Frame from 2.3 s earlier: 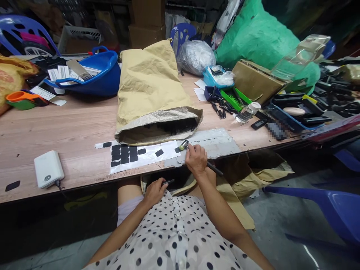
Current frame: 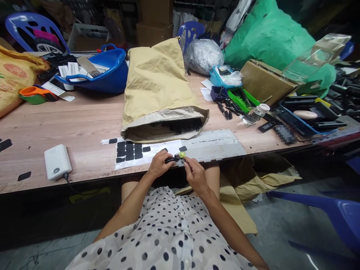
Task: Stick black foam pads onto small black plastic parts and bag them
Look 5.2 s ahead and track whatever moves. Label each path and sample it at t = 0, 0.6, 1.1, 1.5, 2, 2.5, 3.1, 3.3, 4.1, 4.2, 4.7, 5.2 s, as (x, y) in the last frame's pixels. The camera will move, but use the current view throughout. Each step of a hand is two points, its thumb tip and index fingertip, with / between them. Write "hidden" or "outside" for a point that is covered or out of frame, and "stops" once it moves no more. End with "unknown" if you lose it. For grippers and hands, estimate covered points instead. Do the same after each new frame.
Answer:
small hammer with yellow-green head and black handle: (192, 170) (194, 172) (202, 158) (205, 155) (205, 155) (203, 156) (202, 156) (202, 156) (203, 157) (203, 156) (204, 155) (193, 170)
small black pronged plastic part: hidden hidden hidden hidden hidden hidden hidden hidden (166, 135) (171, 137) (175, 158) (172, 159)
left hand: (173, 161)/(173, 160) (173, 161)/(173, 160) (174, 162)/(173, 159) (174, 160)/(173, 160) (174, 159)/(173, 160) (167, 185)/(168, 185) (175, 127)/(172, 128) (171, 131)/(170, 132) (167, 137)/(166, 135) (170, 142)/(170, 139) (174, 160)/(173, 159) (174, 160)/(173, 159)
right hand: (186, 162)/(180, 157) (185, 163)/(180, 155) (195, 151)/(192, 146) (194, 148)/(192, 143) (193, 148)/(192, 144) (192, 148)/(190, 143) (191, 148)/(189, 144) (191, 148)/(190, 145) (192, 148)/(190, 144) (192, 148)/(190, 144) (193, 148)/(191, 145) (186, 162)/(179, 153)

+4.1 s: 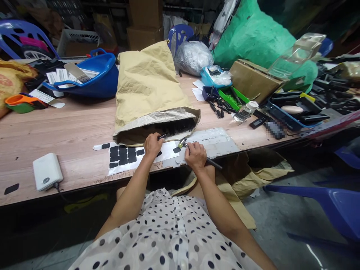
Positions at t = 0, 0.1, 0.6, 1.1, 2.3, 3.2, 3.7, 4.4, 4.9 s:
small hammer with yellow-green head and black handle: (199, 156) (199, 155) (200, 154) (189, 170) (204, 154) stops
small black pronged plastic part: (161, 137) (166, 139) (171, 159) (169, 160) (173, 158) (176, 183) hidden hidden hidden
small black pronged plastic part: hidden hidden hidden hidden hidden hidden hidden (159, 134) (173, 158)
left hand: (162, 139)/(161, 137) (166, 143)/(165, 141) (170, 162)/(169, 160) (171, 161)/(170, 161) (170, 161)/(170, 160) (172, 183)/(174, 182) (178, 172)/(178, 172) (163, 136)/(161, 137) (169, 161)/(170, 158)
right hand: (188, 148)/(186, 144) (188, 148)/(186, 144) (188, 148)/(186, 145) (181, 162)/(174, 154) (193, 147)/(188, 143) stops

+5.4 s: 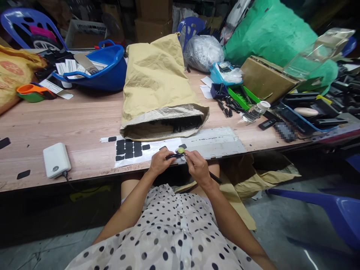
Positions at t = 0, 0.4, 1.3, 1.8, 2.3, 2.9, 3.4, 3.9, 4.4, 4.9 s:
small hammer with yellow-green head and black handle: (197, 164) (195, 168) (210, 153) (208, 152) (208, 151) (208, 151) (207, 152) (207, 152) (207, 151) (199, 160)
small black pronged plastic part: hidden hidden hidden hidden hidden hidden hidden (169, 132) (175, 155) (174, 155)
left hand: (174, 158)/(175, 155) (174, 158)/(176, 155) (175, 159)/(175, 155) (175, 156)/(175, 155) (174, 155)/(175, 156) (167, 182)/(169, 180) (176, 137)/(177, 134) (169, 135)/(168, 135) (175, 158)/(175, 155) (174, 157)/(174, 155)
right hand: (187, 156)/(180, 149) (185, 160)/(177, 153) (199, 145)/(194, 141) (197, 146)/(194, 141) (197, 145)/(194, 141) (197, 145)/(193, 141) (195, 145)/(193, 141) (196, 145)/(193, 142) (196, 145)/(192, 140) (191, 151)/(185, 144)

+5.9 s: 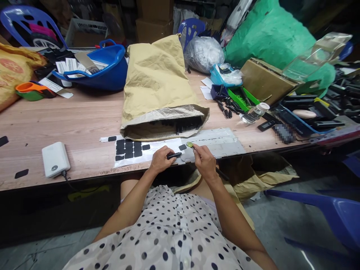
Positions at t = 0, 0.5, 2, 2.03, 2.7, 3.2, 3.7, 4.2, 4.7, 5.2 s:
small hammer with yellow-green head and black handle: (204, 159) (208, 154) (206, 158) (206, 159) (199, 169) (204, 163) (202, 168) (201, 169) (200, 170) (198, 169)
right hand: (195, 150)/(190, 144) (196, 149)/(192, 142) (199, 151)/(197, 153) (199, 152)/(196, 154) (193, 164)/(187, 158) (199, 157)/(194, 152) (197, 160)/(193, 156) (196, 162)/(192, 158) (195, 163)/(190, 159) (193, 162)/(188, 158)

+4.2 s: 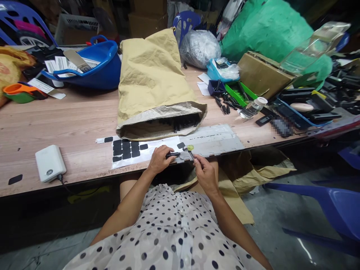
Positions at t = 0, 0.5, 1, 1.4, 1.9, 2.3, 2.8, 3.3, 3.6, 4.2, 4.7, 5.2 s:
small hammer with yellow-green head and black handle: (200, 166) (199, 167) (197, 166) (195, 169) (209, 155) (212, 152) (210, 150) stops
small black pronged plastic part: (173, 154) (173, 154) (172, 154) (172, 153) (175, 152) (174, 152) (174, 152) (183, 171) hidden hidden hidden hidden
left hand: (174, 156)/(174, 153) (174, 153)/(175, 153) (175, 155)/(175, 152) (174, 154)/(175, 153) (172, 150)/(173, 153) (171, 149)/(170, 157) (170, 149)/(166, 159) (178, 170)/(179, 171) (168, 180)/(169, 181) (174, 129)/(173, 130) (170, 151)/(172, 148) (172, 154)/(173, 151)
right hand: (195, 159)/(191, 155) (193, 160)/(188, 156) (192, 160)/(187, 156) (189, 162)/(183, 156) (204, 150)/(201, 146) (203, 146)/(201, 142) (203, 143)/(201, 140) stops

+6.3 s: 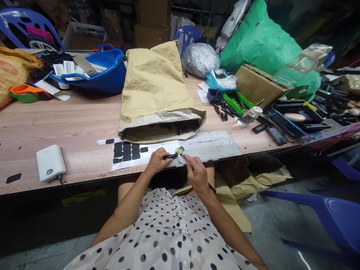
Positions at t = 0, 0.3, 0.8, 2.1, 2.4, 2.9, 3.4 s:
small hammer with yellow-green head and black handle: (195, 170) (199, 167) (209, 155) stops
small black pronged plastic part: hidden hidden hidden hidden hidden (171, 140) (173, 147)
left hand: (170, 159)/(172, 157) (171, 158)/(172, 157) (170, 156)/(172, 158) (179, 138)/(179, 142) (178, 132)/(176, 134) (172, 141)/(173, 142) (175, 154)/(173, 149)
right hand: (187, 161)/(181, 155) (192, 158)/(186, 152) (201, 149)/(196, 145) (197, 149)/(195, 144) stops

